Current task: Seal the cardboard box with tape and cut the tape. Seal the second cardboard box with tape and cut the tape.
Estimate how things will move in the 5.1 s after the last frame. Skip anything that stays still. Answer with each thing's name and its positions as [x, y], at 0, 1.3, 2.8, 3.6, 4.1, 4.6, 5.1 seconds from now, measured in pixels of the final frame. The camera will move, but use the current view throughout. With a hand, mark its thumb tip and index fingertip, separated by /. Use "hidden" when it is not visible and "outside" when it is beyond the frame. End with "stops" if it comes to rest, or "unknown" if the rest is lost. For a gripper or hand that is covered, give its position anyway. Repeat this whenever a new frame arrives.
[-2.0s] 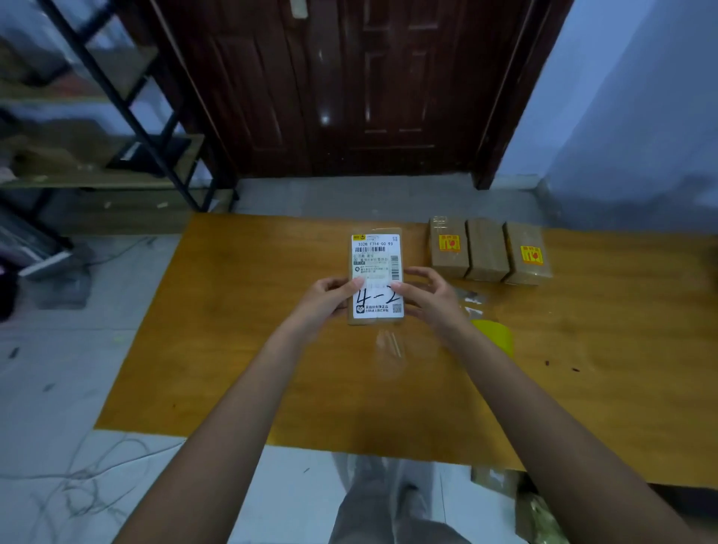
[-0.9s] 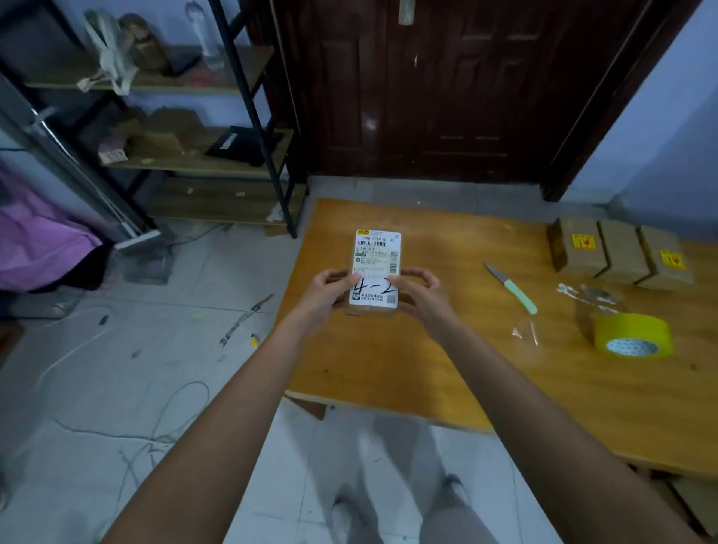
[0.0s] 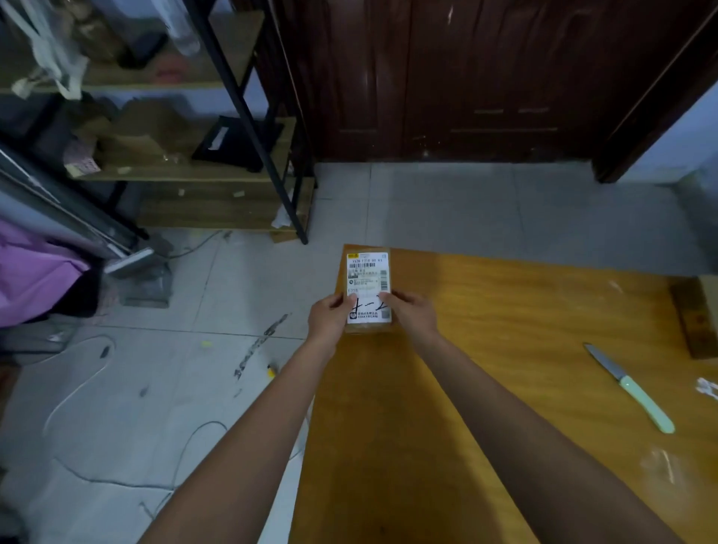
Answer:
cardboard box with white shipping label: [368, 289] [360, 277] stops
cardboard box with yellow fragile sticker: [700, 315] [700, 315] [700, 315] [700, 315] [712, 321] [695, 329] [694, 400]
left hand: [353, 294]/[355, 295] [403, 274]/[400, 277] outside outside outside/[690, 345] [703, 362]/[684, 362] [686, 437]/[679, 440]
right hand: [382, 293]/[387, 291] [471, 302]/[477, 302] outside outside outside outside outside

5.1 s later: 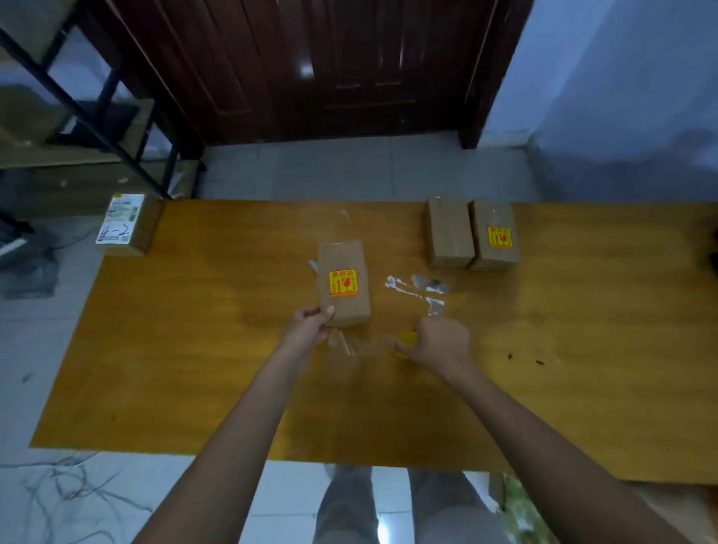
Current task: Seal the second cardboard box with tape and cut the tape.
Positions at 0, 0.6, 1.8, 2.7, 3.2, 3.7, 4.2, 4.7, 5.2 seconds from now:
cardboard box with yellow fragile sticker: [343, 283] [395, 302] [402, 302] [402, 302] [402, 302] [402, 302] [402, 302] [412, 300] [366, 329]
yellow roll of packing tape: [417, 339] [380, 388] [469, 354] [488, 288] [474, 292] [472, 295] [475, 298] [482, 301] [461, 332]
left hand: [331, 309]/[324, 312] [383, 319]/[373, 325] [333, 348]/[330, 347] [362, 301]/[356, 297] [362, 307]/[364, 306] [367, 298]/[371, 299] [367, 285]/[367, 286] [449, 322]/[385, 294] [392, 360]/[343, 321]
right hand: [390, 336]/[418, 338] [352, 407]/[377, 402] [461, 349]/[484, 358] [478, 281]/[497, 291] [465, 287]/[489, 297] [461, 291]/[484, 300] [465, 291]/[482, 301] [474, 290]/[488, 303] [455, 361]/[466, 332]

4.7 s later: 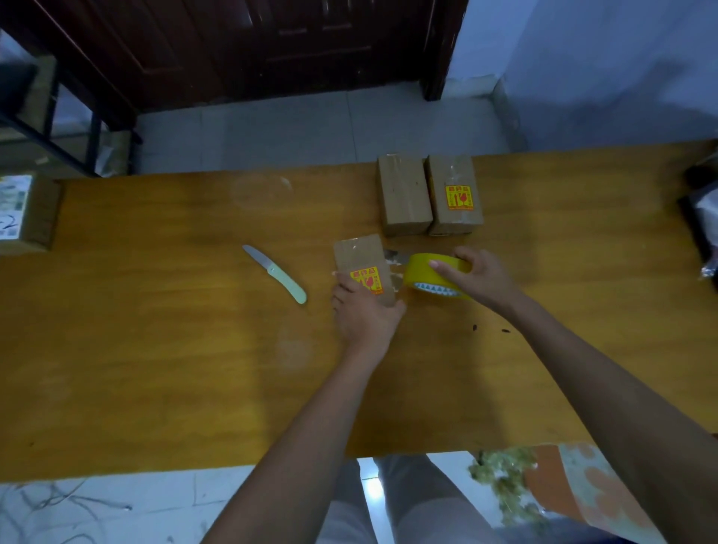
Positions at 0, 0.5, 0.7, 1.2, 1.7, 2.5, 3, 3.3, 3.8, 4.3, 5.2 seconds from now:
cardboard box with yellow fragile sticker: [365, 277] [316, 314] [316, 317] [317, 324] stops
yellow roll of packing tape: [436, 275] [412, 312] [411, 312] [411, 310] [430, 310] [484, 306] [463, 302] stops
knife with pale green handle: [275, 271] [275, 271] [275, 271] [275, 271] [275, 271] [267, 264] [252, 242] [386, 296] [394, 331] [359, 340] [361, 345]
left hand: [406, 298]/[333, 273] [347, 346]/[289, 307] [347, 350]/[286, 310] [319, 306]/[268, 296] [318, 273]/[312, 283] [270, 261]/[258, 265] [260, 243]/[259, 263] [390, 313]/[391, 330] [302, 312]/[299, 316] [320, 283]/[310, 288] [321, 283]/[310, 287]
right hand: [430, 262]/[448, 274] [411, 343]/[424, 309] [420, 331]/[423, 304] [423, 330]/[425, 295] [449, 330]/[442, 295] [499, 326]/[487, 285] [470, 326]/[493, 278] [374, 330]/[372, 329] [391, 348]/[384, 363] [351, 355]/[352, 372] [356, 360]/[358, 379]

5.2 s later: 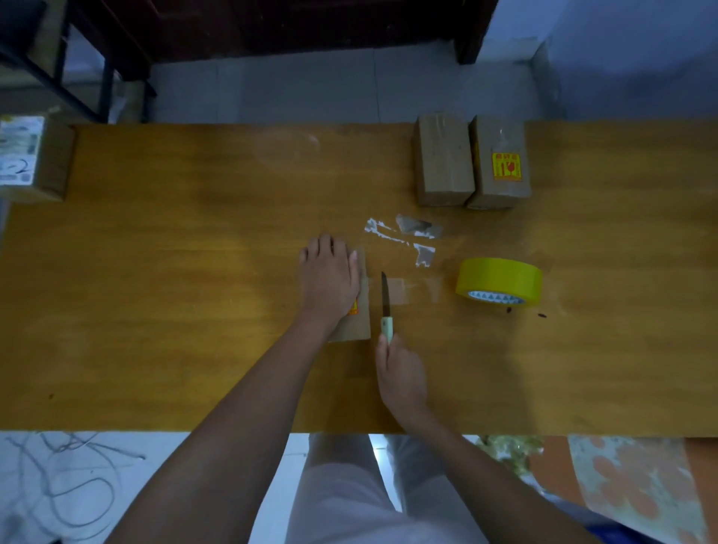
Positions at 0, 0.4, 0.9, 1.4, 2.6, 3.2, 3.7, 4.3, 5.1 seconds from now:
cardboard box with yellow fragile sticker: [342, 295] [342, 294] [342, 295] [341, 295] [330, 293] [331, 293] [329, 293] [334, 291] [366, 263]
knife with pale green handle: [387, 320] [388, 312] [388, 317] [388, 318] [380, 224] [386, 212] stops
left hand: [350, 252]/[336, 255] [349, 252]/[336, 256] [349, 251]/[335, 255] [347, 251]/[336, 256] [320, 246]/[322, 251] [321, 246]/[323, 253] [321, 247]/[323, 252] [327, 246]/[327, 250] [346, 250]/[344, 254]
right hand: [382, 335]/[382, 354] [384, 328]/[386, 347] [383, 331]/[386, 349] [384, 333]/[386, 350] [376, 247]/[381, 251] [335, 274]/[350, 280] [352, 276]/[338, 293] [364, 278]/[352, 311] [383, 249]/[380, 265]

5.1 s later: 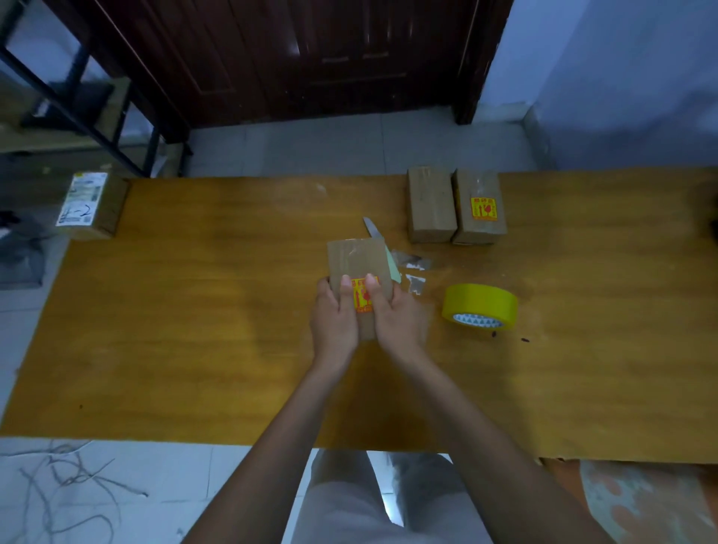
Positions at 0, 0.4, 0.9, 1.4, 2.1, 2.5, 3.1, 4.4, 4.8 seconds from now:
cardboard box with yellow fragile sticker: [361, 289] [364, 299] [352, 291] [346, 292] [331, 296] [328, 299] [301, 312] stops
yellow roll of packing tape: [480, 305] [480, 305] [480, 305] [480, 305] [480, 305] [480, 305] [469, 303] [442, 335] [442, 333]
left hand: [341, 275]/[341, 279] [342, 270]/[339, 287] [311, 269]/[351, 275] [310, 271]/[334, 275] [320, 278]/[320, 291] [305, 278]/[316, 294] [284, 291]/[289, 315] [409, 316]/[417, 292] [388, 313]/[396, 317]
right hand: [371, 273]/[372, 289] [375, 273]/[377, 289] [395, 264]/[368, 275] [376, 277]/[359, 280] [332, 281]/[343, 288] [341, 280]/[339, 304] [441, 276]/[467, 263] [421, 345]/[445, 331] [419, 345]/[445, 331]

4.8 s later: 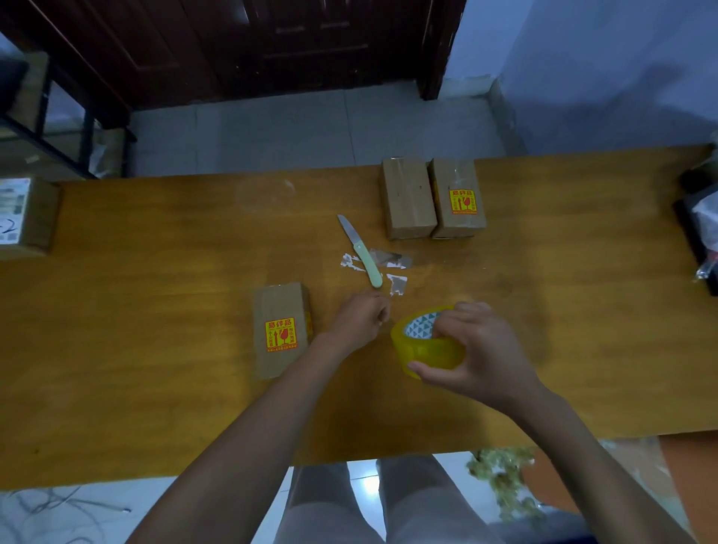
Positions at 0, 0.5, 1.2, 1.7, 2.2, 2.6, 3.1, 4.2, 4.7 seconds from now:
yellow roll of packing tape: [431, 341] [453, 320] [373, 318] [363, 322] [361, 320] [357, 322] [359, 322] [355, 325] [351, 326]
left hand: [372, 319]/[380, 321] [350, 345]/[351, 332] [234, 372]/[234, 364] [236, 336]/[234, 335] [234, 332]/[232, 329] [243, 335]/[239, 331] [243, 338]/[248, 334] [310, 357]/[257, 320] [310, 356]/[251, 318]
right hand: [411, 365]/[437, 346] [435, 330]/[466, 315] [353, 323]/[382, 318] [345, 322]/[372, 319] [344, 317]/[365, 308] [342, 319]/[361, 319] [347, 319]/[367, 311] [356, 344]/[363, 316] [373, 341]/[364, 312]

